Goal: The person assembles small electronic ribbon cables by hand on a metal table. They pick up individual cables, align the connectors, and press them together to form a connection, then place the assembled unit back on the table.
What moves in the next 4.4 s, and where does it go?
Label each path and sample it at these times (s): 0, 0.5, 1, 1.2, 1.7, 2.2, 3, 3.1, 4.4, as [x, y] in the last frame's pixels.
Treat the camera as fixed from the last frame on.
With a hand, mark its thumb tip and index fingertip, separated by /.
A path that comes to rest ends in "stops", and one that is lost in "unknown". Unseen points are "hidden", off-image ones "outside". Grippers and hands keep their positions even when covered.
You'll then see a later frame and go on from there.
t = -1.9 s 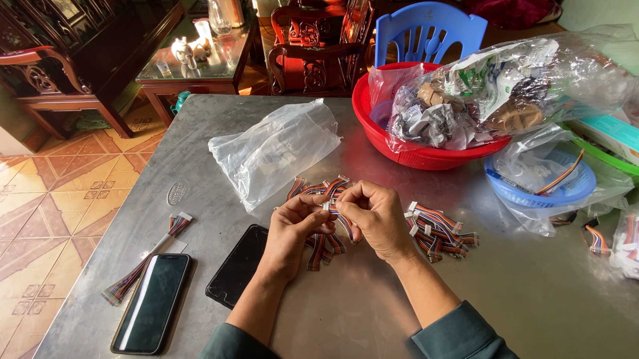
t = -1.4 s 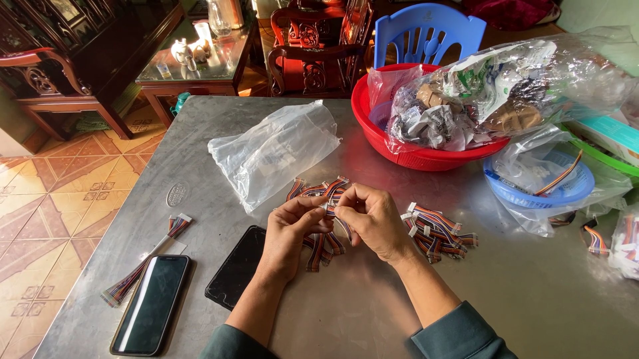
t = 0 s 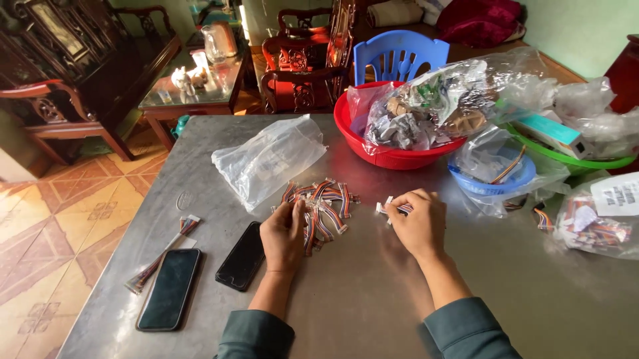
multicolored ribbon cable with bare ends: hidden [337, 197] [336, 193] [338, 209] [338, 207] [334, 203] [338, 203] [338, 203] [321, 196]
left hand: [298, 202]/[305, 215] [324, 214]/[322, 222] [338, 215]/[330, 210] [341, 216]/[341, 216] [336, 219]/[337, 219] [336, 216]/[338, 221] [343, 217]/[340, 224] [341, 214]/[340, 224] [330, 207]/[328, 210]
right hand: [393, 206]/[394, 209] [335, 208]/[341, 196] [335, 196]/[338, 189] [328, 200]/[332, 197] [328, 209]/[331, 209] [323, 202]/[329, 205] [333, 193]/[347, 200] [333, 193]/[349, 201] [322, 200]/[323, 198]

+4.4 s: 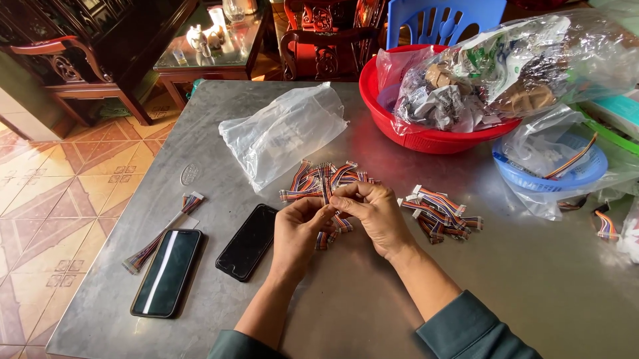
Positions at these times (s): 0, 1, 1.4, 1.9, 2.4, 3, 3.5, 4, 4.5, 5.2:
multicolored ribbon cable with bare ends: [326, 191] [330, 191] [329, 189] [332, 190] [331, 189] [365, 182] stops
left hand: [336, 205]/[334, 207] [337, 205]/[336, 208] [333, 203]/[336, 205] [335, 203]/[337, 205] [333, 205]/[335, 206] [304, 215]/[310, 204] [331, 218]/[333, 213] [344, 224]/[344, 210] [342, 224]/[339, 214] [345, 226]/[332, 214]
right hand: [328, 197]/[330, 194] [328, 196]/[330, 195] [329, 196]/[332, 194] [329, 198]/[332, 196] [330, 199]/[332, 195] [358, 173]/[360, 174] [351, 183]/[350, 180] [356, 177]/[356, 178] [350, 177]/[352, 179] [345, 181]/[351, 181]

